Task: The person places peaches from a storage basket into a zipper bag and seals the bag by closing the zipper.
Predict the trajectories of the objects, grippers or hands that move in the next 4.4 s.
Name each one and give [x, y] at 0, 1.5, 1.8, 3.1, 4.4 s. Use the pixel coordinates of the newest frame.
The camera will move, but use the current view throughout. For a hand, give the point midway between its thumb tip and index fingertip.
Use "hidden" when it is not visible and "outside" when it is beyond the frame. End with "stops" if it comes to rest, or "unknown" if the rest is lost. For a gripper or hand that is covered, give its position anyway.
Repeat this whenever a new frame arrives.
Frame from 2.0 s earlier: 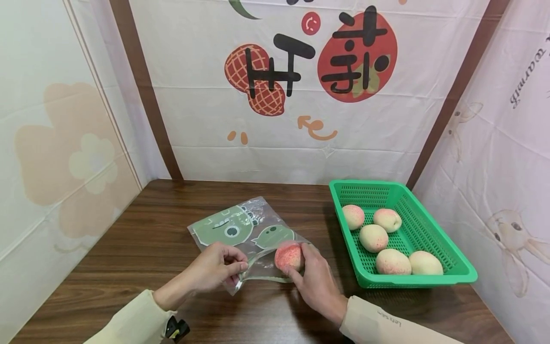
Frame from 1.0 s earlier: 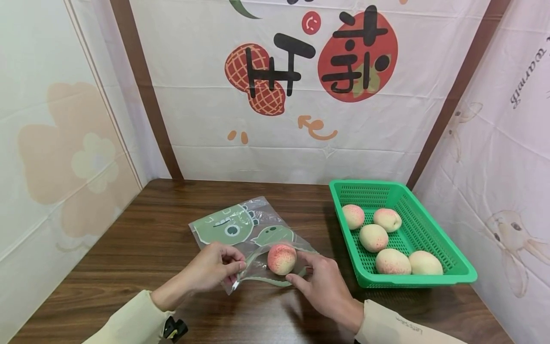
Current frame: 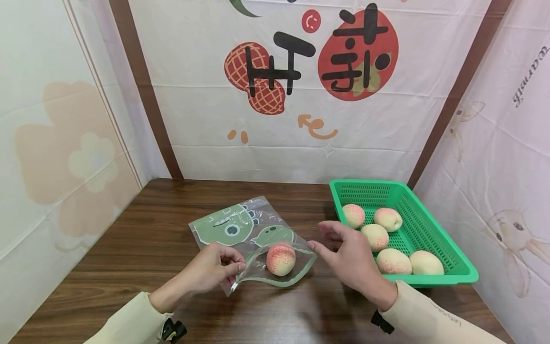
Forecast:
right hand: [302, 235] [345, 198] [347, 200] [358, 223] [359, 235]

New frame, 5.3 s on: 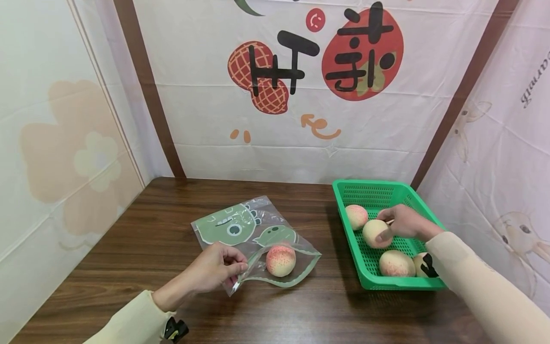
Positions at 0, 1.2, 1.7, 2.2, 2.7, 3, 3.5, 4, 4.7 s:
pale yellow peach with pink blush: [377, 234] [371, 219] [361, 220] [351, 224] [340, 236] [335, 242] [325, 250] [314, 259] [299, 271]
right hand: [364, 233] [358, 216] [351, 215] [341, 220] [332, 232] [326, 239] [316, 247] [306, 257] [290, 269]

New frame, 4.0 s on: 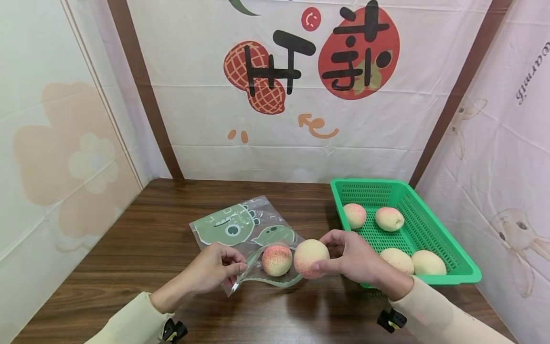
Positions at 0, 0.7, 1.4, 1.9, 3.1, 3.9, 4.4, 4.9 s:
peach with deep red blush: [277, 259] [277, 259] [270, 251] [269, 247] [261, 238] [259, 233] stops
pale yellow peach with pink blush: [312, 259] [297, 271] [282, 264] [282, 262] [278, 249] [276, 251] [273, 255] [273, 255]
left hand: [235, 269] [235, 269] [238, 271] [239, 271] [243, 278] stops
right hand: [304, 256] [288, 269] [275, 265] [274, 265] [268, 251] [276, 253] [277, 253] [285, 249]

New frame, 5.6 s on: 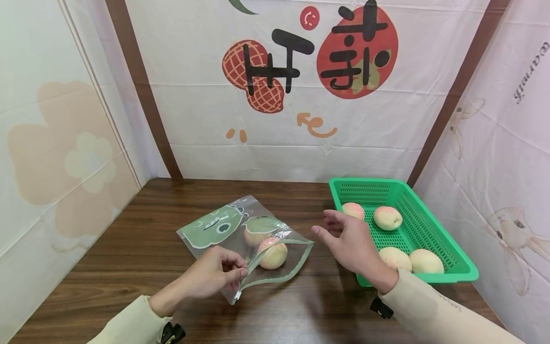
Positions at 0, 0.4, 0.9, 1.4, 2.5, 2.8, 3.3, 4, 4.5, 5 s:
right hand: [306, 221] [322, 205] [334, 196] [339, 192] [341, 200] [342, 202] [342, 205] [340, 210] [345, 208] [346, 201]

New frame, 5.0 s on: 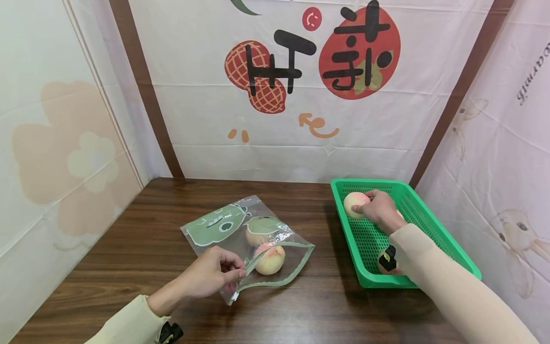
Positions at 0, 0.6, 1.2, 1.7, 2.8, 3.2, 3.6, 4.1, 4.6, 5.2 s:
peach with deep red blush: [259, 231] [259, 231] [259, 231] [259, 231] [259, 231] [259, 231] [256, 230] [253, 228] [250, 222] [249, 212]
pale yellow peach with pink blush: [269, 258] [269, 258] [269, 258] [269, 258] [269, 258] [269, 258] [261, 254] [256, 250] [253, 243] [252, 231]
pale yellow peach with pink blush: [357, 205] [355, 199] [338, 208] [324, 229] [299, 268] [288, 275] [279, 273] [270, 269] [265, 262] [262, 247]
right hand: [347, 201] [346, 194] [331, 204] [316, 224] [291, 263] [281, 270] [271, 269] [262, 265] [256, 259] [254, 252]

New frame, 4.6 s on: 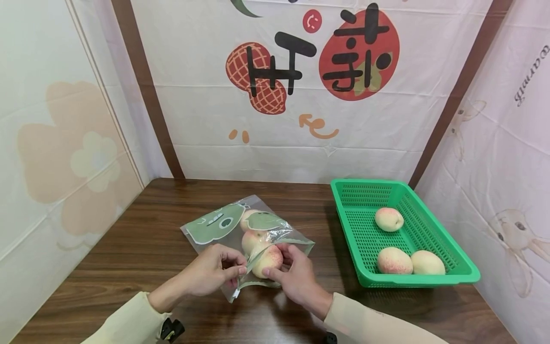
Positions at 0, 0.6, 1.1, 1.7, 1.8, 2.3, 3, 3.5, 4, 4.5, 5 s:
peach with deep red blush: [252, 222] [250, 212] [247, 206] stops
pale yellow peach with pink blush: [255, 243] [254, 230] [257, 221] stops
pale yellow peach with pink blush: [267, 261] [264, 247] [271, 238] stops
right hand: [258, 258] [255, 252] [264, 245] [263, 248] [263, 248] [272, 249] [291, 244] [312, 225] [332, 204] [349, 191] [358, 188]

